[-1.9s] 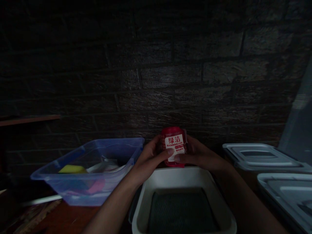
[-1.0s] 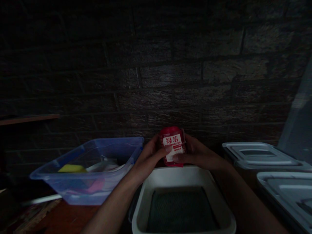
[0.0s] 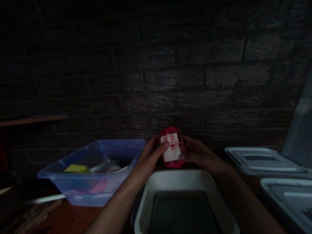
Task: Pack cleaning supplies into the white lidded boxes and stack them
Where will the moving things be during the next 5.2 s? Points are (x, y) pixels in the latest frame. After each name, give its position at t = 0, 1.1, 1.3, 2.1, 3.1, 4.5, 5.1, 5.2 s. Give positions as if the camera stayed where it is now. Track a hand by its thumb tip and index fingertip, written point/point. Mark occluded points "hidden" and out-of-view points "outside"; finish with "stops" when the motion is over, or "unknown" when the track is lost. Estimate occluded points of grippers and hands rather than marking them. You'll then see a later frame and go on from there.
right hand: (180, 158)/(172, 137) (178, 161)/(170, 141) (177, 160)/(170, 142) (177, 163)/(170, 143) stops

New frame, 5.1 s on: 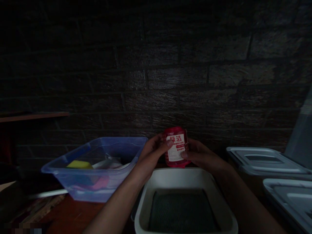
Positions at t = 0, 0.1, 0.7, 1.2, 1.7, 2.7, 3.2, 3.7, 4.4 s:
left hand: (173, 141)/(174, 135) (173, 141)/(173, 136) (173, 141)/(174, 136) (171, 139)/(173, 134) (170, 139)/(171, 134) (169, 138)/(169, 133) stops
right hand: (182, 157)/(172, 142) (181, 156)/(172, 143) (181, 156)/(173, 145) (184, 157)/(172, 143) (182, 157)/(172, 144) (182, 163)/(173, 144) (182, 162)/(173, 144) (183, 150)/(172, 140) (179, 155)/(172, 142)

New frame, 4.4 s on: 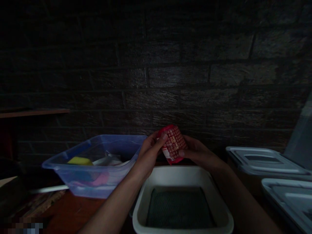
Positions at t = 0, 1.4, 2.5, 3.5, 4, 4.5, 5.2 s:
red roll of trash bags with paper label: (173, 144) (174, 144) (173, 141) (175, 137) (174, 136) (172, 137) (172, 139)
left hand: (167, 135)/(170, 130) (170, 137)/(173, 131) (168, 135)/(169, 131) (169, 137)/(165, 130) (167, 136)/(166, 128) (175, 143)/(172, 130) (175, 146)/(173, 133)
right hand: (178, 153)/(172, 140) (178, 155)/(171, 142) (181, 147)/(176, 135) (180, 145)/(180, 135) (182, 142)/(177, 132) (179, 148)/(177, 133) (177, 149)/(172, 136)

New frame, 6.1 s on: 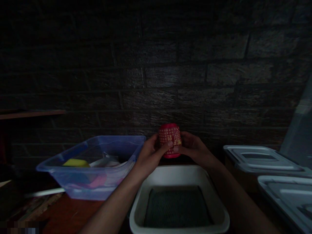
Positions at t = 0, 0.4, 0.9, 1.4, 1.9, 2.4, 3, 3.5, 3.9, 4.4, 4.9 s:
left hand: (173, 144)/(171, 132) (173, 143)/(172, 133) (172, 142)/(172, 133) (170, 138)/(171, 132) (170, 139)/(170, 133) (169, 139)/(169, 133) (169, 139)/(168, 133) (167, 139)/(168, 134) (167, 138)/(168, 132) (171, 142)/(170, 133) (168, 139)/(168, 131)
right hand: (175, 151)/(173, 136) (174, 152)/(170, 139) (174, 152)/(170, 138) (174, 152)/(169, 137) (174, 150)/(169, 138) stops

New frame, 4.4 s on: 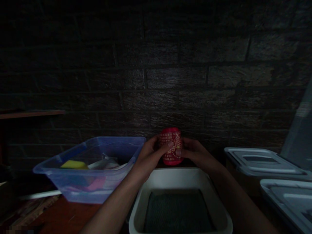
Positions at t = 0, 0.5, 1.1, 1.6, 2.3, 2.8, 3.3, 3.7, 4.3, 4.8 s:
left hand: (172, 143)/(171, 134) (170, 141)/(169, 132) (174, 145)/(171, 133) (168, 138)/(172, 133) (173, 146)/(170, 135) (170, 143)/(169, 133) (169, 140)/(168, 133) (175, 145)/(171, 137) (173, 146)/(170, 136) (168, 139)/(169, 135)
right hand: (176, 152)/(170, 142) (177, 151)/(171, 142) (175, 155)/(171, 140) (175, 156)/(170, 143) (175, 156)/(169, 143) (177, 153)/(171, 141) (177, 150)/(171, 140) (174, 155)/(173, 138) (180, 143)/(175, 135) (180, 147)/(173, 135)

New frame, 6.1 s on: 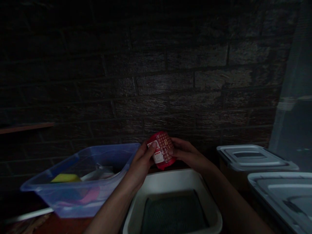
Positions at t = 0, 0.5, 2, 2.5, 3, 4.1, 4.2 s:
left hand: (157, 142)/(159, 137) (162, 145)/(161, 137) (170, 157)/(166, 137) (173, 166)/(166, 135) (172, 165)/(165, 140) (172, 168)/(164, 138) (173, 168)/(164, 137)
right hand: (169, 153)/(163, 140) (168, 158)/(164, 140) (174, 158)/(166, 137) (176, 172)/(163, 142) (175, 173)/(165, 137) stops

